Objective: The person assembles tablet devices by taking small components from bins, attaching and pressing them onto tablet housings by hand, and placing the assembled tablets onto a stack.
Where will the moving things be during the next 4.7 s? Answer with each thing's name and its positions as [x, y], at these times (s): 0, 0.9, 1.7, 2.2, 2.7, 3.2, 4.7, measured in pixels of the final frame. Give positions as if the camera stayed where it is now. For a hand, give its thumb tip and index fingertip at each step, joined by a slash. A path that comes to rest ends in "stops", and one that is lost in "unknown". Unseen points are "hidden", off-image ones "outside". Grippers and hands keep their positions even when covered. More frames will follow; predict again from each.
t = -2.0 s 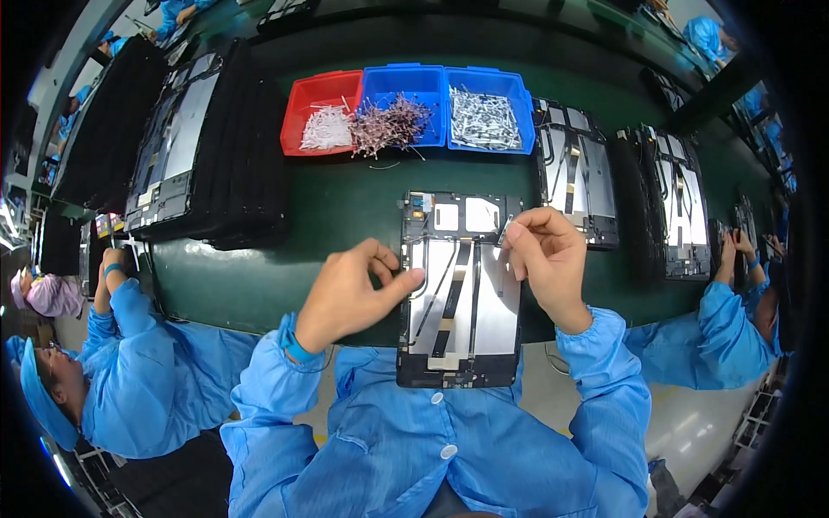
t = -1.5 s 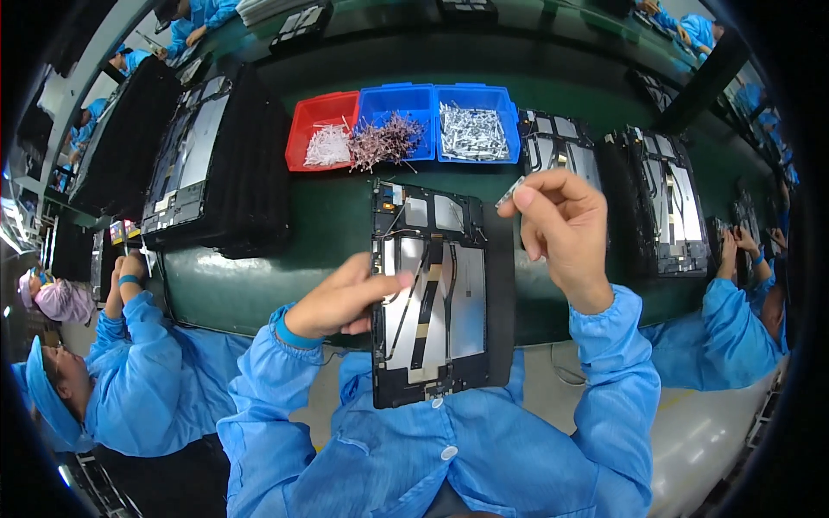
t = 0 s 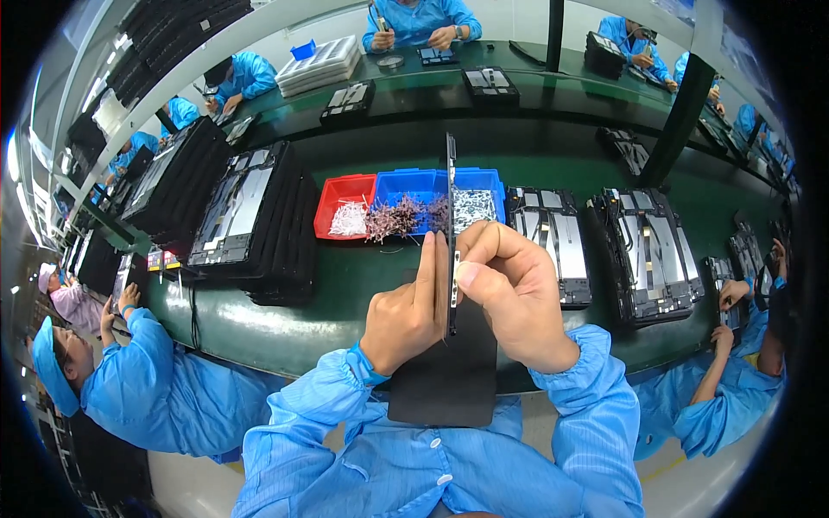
open tablet housing with silver plate: [451, 236] [462, 241] [439, 249] [431, 360] [441, 353] [445, 344] [548, 241]
open tablet housing with silver plate: [626, 150] [626, 150] [626, 150] [626, 150] [626, 150] [626, 150] [556, 148]
left hand: [444, 288]/[439, 246] [444, 299]/[437, 244] [434, 331]/[442, 301] [418, 332]/[429, 306] [419, 326]/[422, 302] [404, 352]/[391, 315] [404, 259]/[403, 256]
right hand: [460, 274]/[466, 277] [473, 267]/[471, 262] [567, 222]/[576, 187] [443, 398]/[413, 391] [458, 388]/[438, 375] [495, 340]/[506, 307] [584, 144]/[600, 142]

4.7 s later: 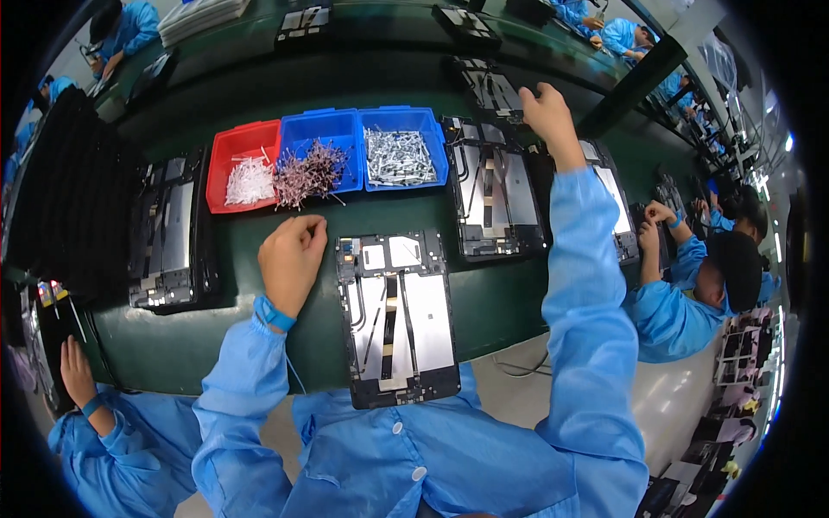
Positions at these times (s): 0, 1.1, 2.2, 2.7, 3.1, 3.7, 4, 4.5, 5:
open tablet housing with silver plate: [491, 89] [437, 279] [401, 313] stops
small thin wired component: hidden [323, 327] [352, 319] [345, 290] [343, 282] [342, 283] [342, 283] [341, 283] [352, 277]
left hand: [322, 226]/[319, 222] [307, 321]/[309, 318] [344, 322]/[343, 313] [337, 295]/[326, 267] [334, 286]/[331, 282] [333, 284]/[332, 283] [333, 286]/[329, 284] [332, 289]/[328, 284] [348, 280]/[338, 277]
right hand: [522, 88]/[536, 88] [525, 317]/[488, 314] [369, 328]/[360, 311] [362, 286]/[363, 277] [360, 287]/[362, 280] [361, 290]/[362, 281] [361, 290]/[363, 282] [362, 291]/[363, 283] [372, 280]/[379, 275]

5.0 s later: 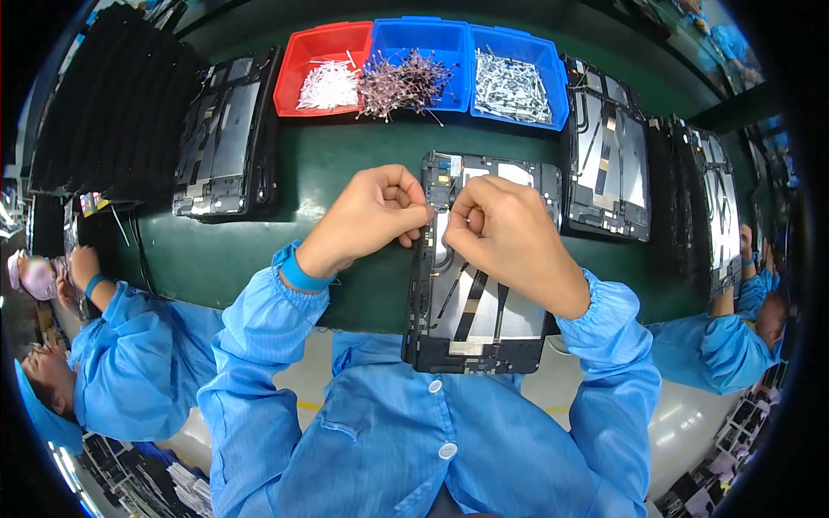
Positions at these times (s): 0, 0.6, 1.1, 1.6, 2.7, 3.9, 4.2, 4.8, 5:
open tablet housing with silver plate: [484, 263] [484, 263] [484, 263] [484, 263] [484, 263] [522, 135] [523, 135] [527, 146] [522, 143]
small silver button strip: hidden hidden hidden [475, 176] [543, 251] [634, 314] [639, 297] [623, 309] [623, 307]
left hand: [431, 212]/[420, 207] [402, 202]/[398, 207] [432, 169]/[424, 161] [471, 194]/[466, 196] [424, 238]/[392, 238] [484, 217]/[508, 149] [483, 216]/[508, 154] [484, 223]/[504, 150] [483, 229]/[489, 216]
right hand: [461, 220]/[471, 216] [498, 87]/[499, 84] [525, 70]/[527, 66] [489, 185]/[481, 173] [548, 240]/[552, 238] [649, 319]/[646, 296] [655, 299]/[649, 285] [635, 310]/[635, 299] [633, 307]/[637, 299]

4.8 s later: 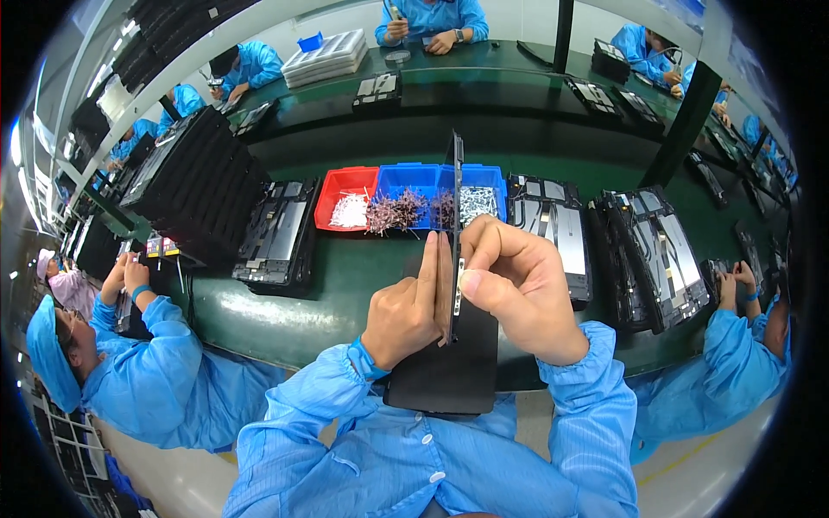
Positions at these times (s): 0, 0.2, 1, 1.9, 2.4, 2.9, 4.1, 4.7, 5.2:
open tablet housing with silver plate: [453, 238] [457, 239] [466, 246] [468, 333] [415, 355] [414, 360] [510, 281] [559, 228] [529, 232]
black foam pad: [443, 344] [443, 344] [443, 344] [443, 344] [443, 344] [443, 344] [522, 308] hidden hidden
small thin wired component: hidden hidden hidden hidden hidden hidden hidden [400, 247] [373, 298]
left hand: [437, 294]/[435, 241] [439, 299]/[439, 288] [440, 301]/[445, 285] [437, 344]/[432, 320] [400, 309]/[423, 302] [402, 313]/[425, 306] [411, 274]/[415, 250] [394, 269]/[411, 252] [365, 294]/[361, 278]
right hand: [463, 284]/[470, 283] [464, 284]/[475, 285] [476, 280]/[484, 264] [527, 340]/[533, 310] [424, 402]/[403, 395] [412, 419]/[392, 400] [565, 295]/[578, 270] [598, 216]/[603, 211] [594, 226]/[603, 211]

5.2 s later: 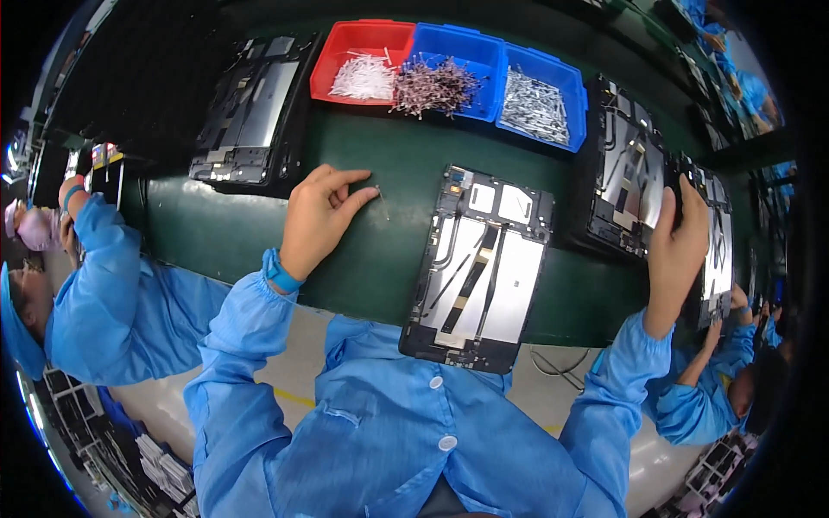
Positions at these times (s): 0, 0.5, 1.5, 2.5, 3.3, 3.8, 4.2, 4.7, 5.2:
small silver button strip: hidden hidden hidden hidden hidden hidden [484, 146] [470, 210] [475, 245]
small thin wired component: [382, 202] [410, 212] [433, 216] [431, 218] [445, 216] hidden hidden hidden hidden
left hand: [370, 197]/[367, 173] [400, 210]/[397, 200] [419, 216]/[418, 204] [421, 220]/[416, 217] [434, 218]/[425, 210] [438, 206]/[424, 206] [456, 201]/[450, 189] [460, 225]/[455, 217] [412, 141]/[411, 144]
right hand: [674, 192]/[684, 179] [460, 244]/[463, 209] [450, 229]/[454, 224] [444, 233]/[456, 233] [469, 217]/[473, 215] [506, 104]/[504, 98] [489, 137]/[491, 138] [476, 210]/[476, 204] [482, 239]/[484, 233]

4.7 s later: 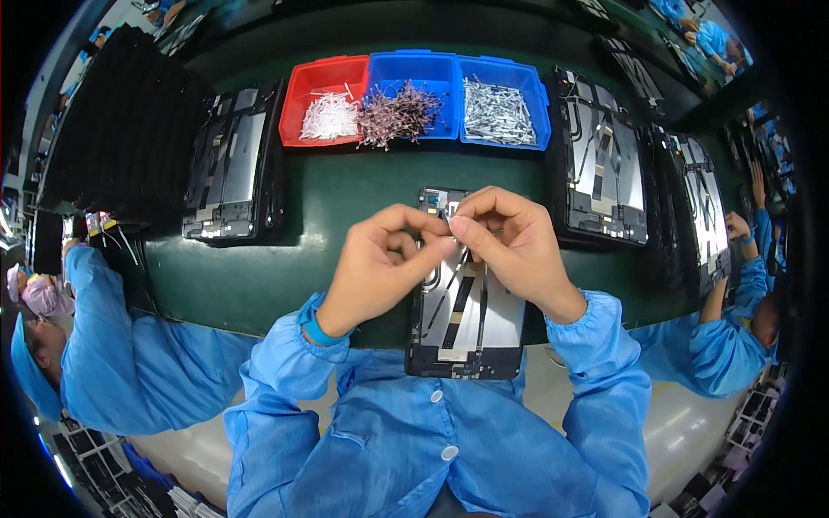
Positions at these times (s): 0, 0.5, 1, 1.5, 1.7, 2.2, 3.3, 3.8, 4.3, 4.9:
open tablet housing with silver plate: [468, 285] [468, 285] [469, 283] [440, 208] [469, 196] [455, 194] [480, 200] [514, 210] [466, 255] [438, 304]
black foam pad: hidden hidden hidden [396, 181] [443, 194] [430, 194] [448, 200] [459, 213] [466, 250] [441, 314]
small silver button strip: [452, 227] [461, 259] [503, 272] [557, 279] [511, 291] [478, 284] [497, 286] [520, 285] hidden hidden
left hand: [445, 242]/[440, 236] [387, 171]/[387, 173] [425, 286]/[403, 249] [440, 278]/[426, 242] [442, 258]/[444, 217] [438, 255]/[439, 220] [459, 253]/[431, 203] [458, 268]/[442, 204] [429, 307]/[423, 234] [415, 251]/[426, 236]
right hand: [458, 226]/[457, 220] [468, 252]/[468, 247] [508, 258]/[510, 258] [564, 264]/[569, 263] [526, 285]/[531, 277] [487, 280]/[493, 276] [505, 269]/[501, 248] [520, 325]/[529, 241] [535, 273]/[516, 230] [474, 327]/[451, 323]

